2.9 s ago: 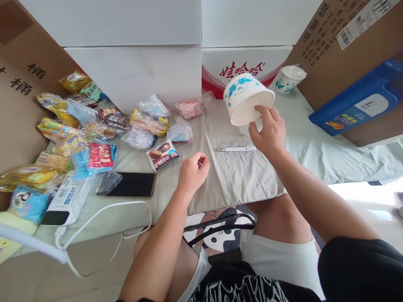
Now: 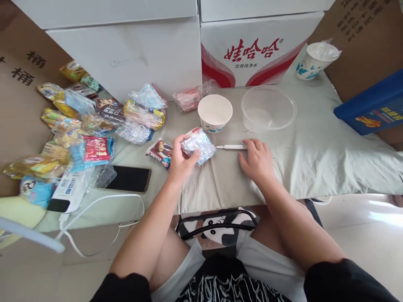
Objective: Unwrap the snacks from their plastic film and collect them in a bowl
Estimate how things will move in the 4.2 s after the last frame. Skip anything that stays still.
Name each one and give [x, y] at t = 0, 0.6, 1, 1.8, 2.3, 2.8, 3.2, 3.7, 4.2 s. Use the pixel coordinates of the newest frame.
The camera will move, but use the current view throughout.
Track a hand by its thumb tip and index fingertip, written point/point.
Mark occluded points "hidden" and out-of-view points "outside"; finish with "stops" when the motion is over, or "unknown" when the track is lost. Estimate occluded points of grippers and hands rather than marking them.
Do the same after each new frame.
blue and red snack packets: [199, 145] [203, 141] [207, 144] [212, 157] [217, 158] [218, 159] [221, 157] [231, 161] [265, 143]
clear plastic film: hidden hidden hidden [195, 158] [199, 161] [202, 188] [208, 191] [204, 176] [211, 180]
slim white utility knife: [233, 147] [215, 147] [236, 142] [246, 147] stops
left hand: [203, 151]/[188, 137] [207, 152]/[192, 136] [207, 150]/[193, 139] [195, 148]/[184, 134] [197, 160]/[198, 156] [205, 168]/[207, 167] [209, 158]/[206, 158] [214, 153]/[209, 158] [205, 152]/[203, 156]
right hand: [242, 152]/[241, 144] [224, 157]/[216, 156] [244, 149]/[240, 144] [249, 154]/[239, 154] [236, 153]/[227, 149] [226, 170]/[227, 174] [224, 165]/[222, 162] [225, 175]/[226, 151] [272, 136]/[263, 141]

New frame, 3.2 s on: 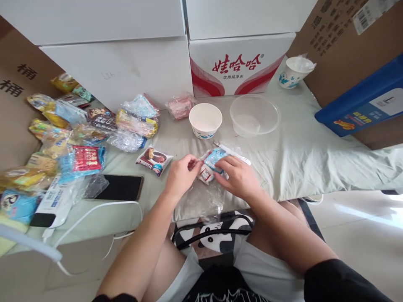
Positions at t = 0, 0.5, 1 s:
blue and red snack packets: [213, 163] [222, 166] [251, 146]
clear plastic film: [201, 197] [197, 182] [205, 186]
right hand: [216, 171]/[215, 167] [218, 180]/[218, 156] [259, 141]/[252, 146]

